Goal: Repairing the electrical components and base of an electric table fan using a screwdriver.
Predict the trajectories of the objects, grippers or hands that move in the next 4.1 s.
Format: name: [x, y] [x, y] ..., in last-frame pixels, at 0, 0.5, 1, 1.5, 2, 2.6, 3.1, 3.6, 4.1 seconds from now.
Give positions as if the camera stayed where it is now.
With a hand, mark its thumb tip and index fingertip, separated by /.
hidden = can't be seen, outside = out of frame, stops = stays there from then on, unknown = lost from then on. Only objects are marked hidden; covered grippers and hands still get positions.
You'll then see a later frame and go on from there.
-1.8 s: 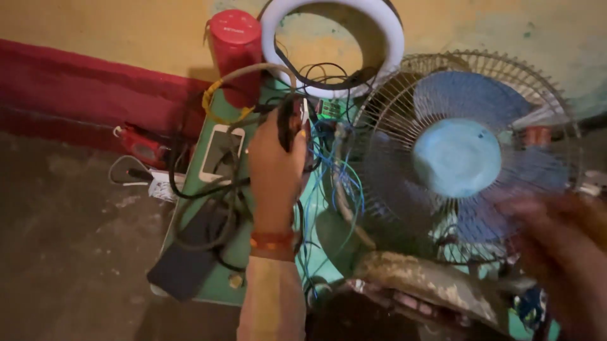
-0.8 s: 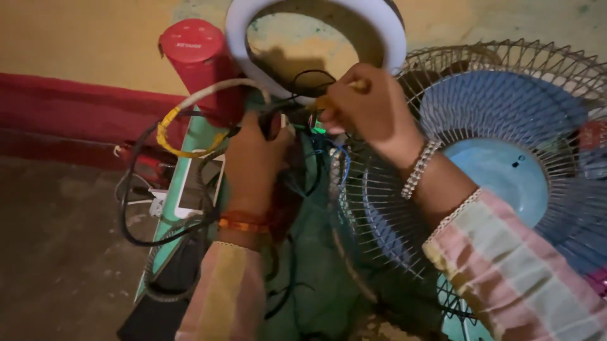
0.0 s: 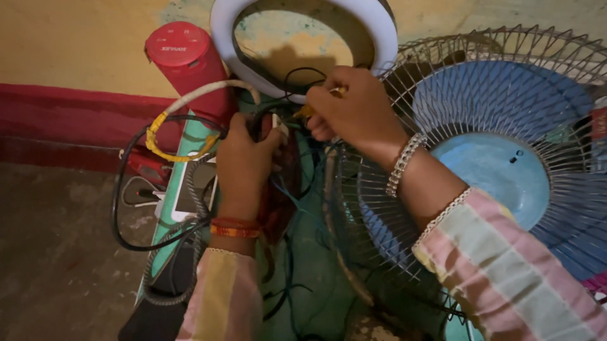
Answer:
yellow-handled screwdriver: [307, 111] [307, 111] [306, 110] [302, 117] [301, 118] [299, 108] [295, 111] stops
left hand: [278, 129]/[258, 124] [280, 128]/[260, 124] [279, 131]/[245, 91] [272, 132]/[265, 107] [275, 131]/[263, 108] [272, 130]/[258, 105] stops
right hand: [311, 89]/[318, 106] [312, 90]/[320, 105] [314, 87]/[311, 104] [311, 101]/[309, 111] [311, 106]/[308, 110] [292, 110]/[303, 103] [289, 101]/[309, 104] [297, 116]/[304, 107] [295, 114]/[304, 104]

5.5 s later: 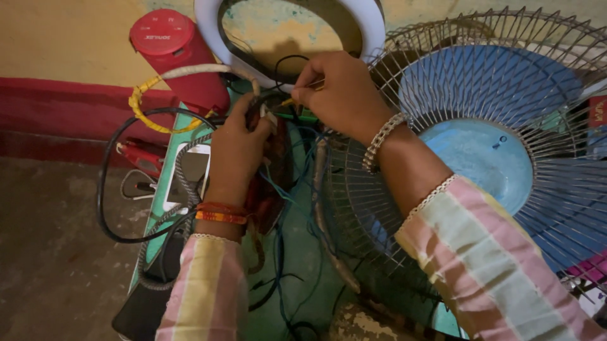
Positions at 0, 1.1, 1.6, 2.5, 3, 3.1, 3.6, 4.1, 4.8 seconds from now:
yellow-handled screwdriver: [293, 99] [291, 97] [292, 99] [294, 99] [294, 100] [294, 100] [292, 98] [291, 87] [290, 72]
right hand: [295, 91]/[302, 89] [296, 94]/[299, 89] [298, 93]/[301, 89] [299, 95]/[300, 91] [301, 96]/[300, 92] [300, 97]/[301, 93] [296, 92]/[299, 88] [289, 93]/[285, 73] [301, 70]/[307, 85]

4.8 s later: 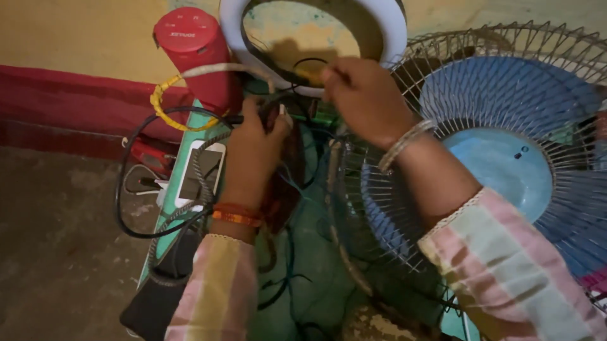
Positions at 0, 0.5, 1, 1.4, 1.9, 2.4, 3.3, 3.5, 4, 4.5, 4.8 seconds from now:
yellow-handled screwdriver: [313, 74] [329, 60] [319, 107] [318, 106] [317, 107] [318, 106] [315, 104] stops
left hand: [283, 115]/[263, 101] [287, 117]/[260, 98] [279, 113]/[253, 101] [280, 110]/[254, 101] [279, 114]/[255, 104] [279, 115]/[254, 104] [277, 114]/[250, 104] [276, 115]/[252, 100] [277, 115]/[259, 104] stops
right hand: [325, 73]/[328, 88] [334, 74]/[342, 50] [327, 101]/[329, 104] [324, 103]/[323, 102] [325, 104]/[323, 104] [328, 110]/[325, 96] [326, 102]/[321, 96] [326, 103]/[321, 95] [327, 103]/[322, 97] [325, 102]/[320, 97] [321, 105]/[318, 106]

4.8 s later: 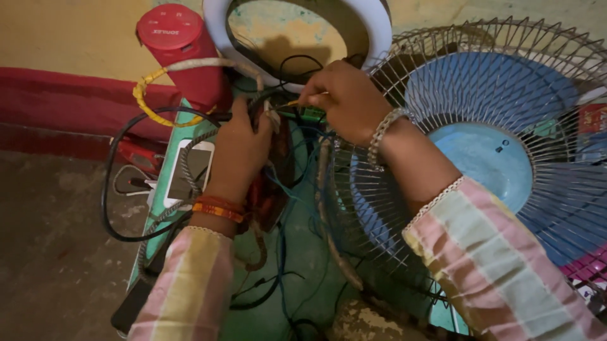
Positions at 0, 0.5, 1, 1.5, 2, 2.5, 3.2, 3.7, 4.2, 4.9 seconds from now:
left hand: [266, 112]/[248, 99] [265, 113]/[247, 96] [264, 112]/[246, 96] [265, 113]/[249, 95] [273, 115]/[270, 97] stops
right hand: [311, 100]/[308, 101] [308, 101]/[308, 92] [304, 96]/[310, 96] [294, 87]/[315, 100] [295, 96]/[311, 108] [314, 98]/[312, 93] [307, 85]/[306, 88] [309, 78]/[311, 84] [311, 64]/[311, 82] [308, 65]/[308, 79]

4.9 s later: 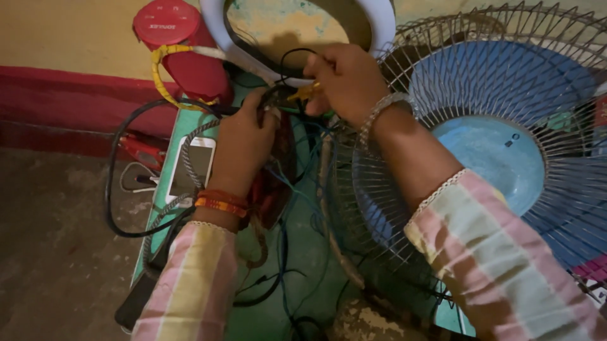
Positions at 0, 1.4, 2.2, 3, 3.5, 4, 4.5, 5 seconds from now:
yellow-handled screwdriver: [304, 92] [316, 108] [325, 107] [325, 111] [325, 112] [326, 112] [324, 110] [321, 107]
dark red electric iron with taped cord: [268, 161] [272, 163] [268, 176] [274, 177] stops
left hand: [273, 110]/[267, 88] [278, 111]/[260, 89] [282, 124]/[262, 101] [287, 132]/[267, 108] stops
right hand: [309, 59]/[309, 74] [324, 107]/[327, 93] [325, 112]/[326, 102] [335, 107]/[341, 100] [333, 107]/[343, 100] [334, 108]/[342, 100] [333, 99]/[334, 93] [330, 92]/[331, 89]

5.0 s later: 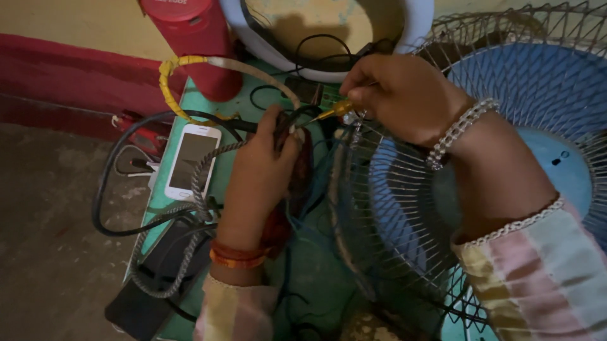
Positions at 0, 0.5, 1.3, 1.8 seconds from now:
right hand: [351, 92]/[351, 89] [344, 113]/[352, 96] [343, 98]/[352, 99] [340, 95]/[370, 113]

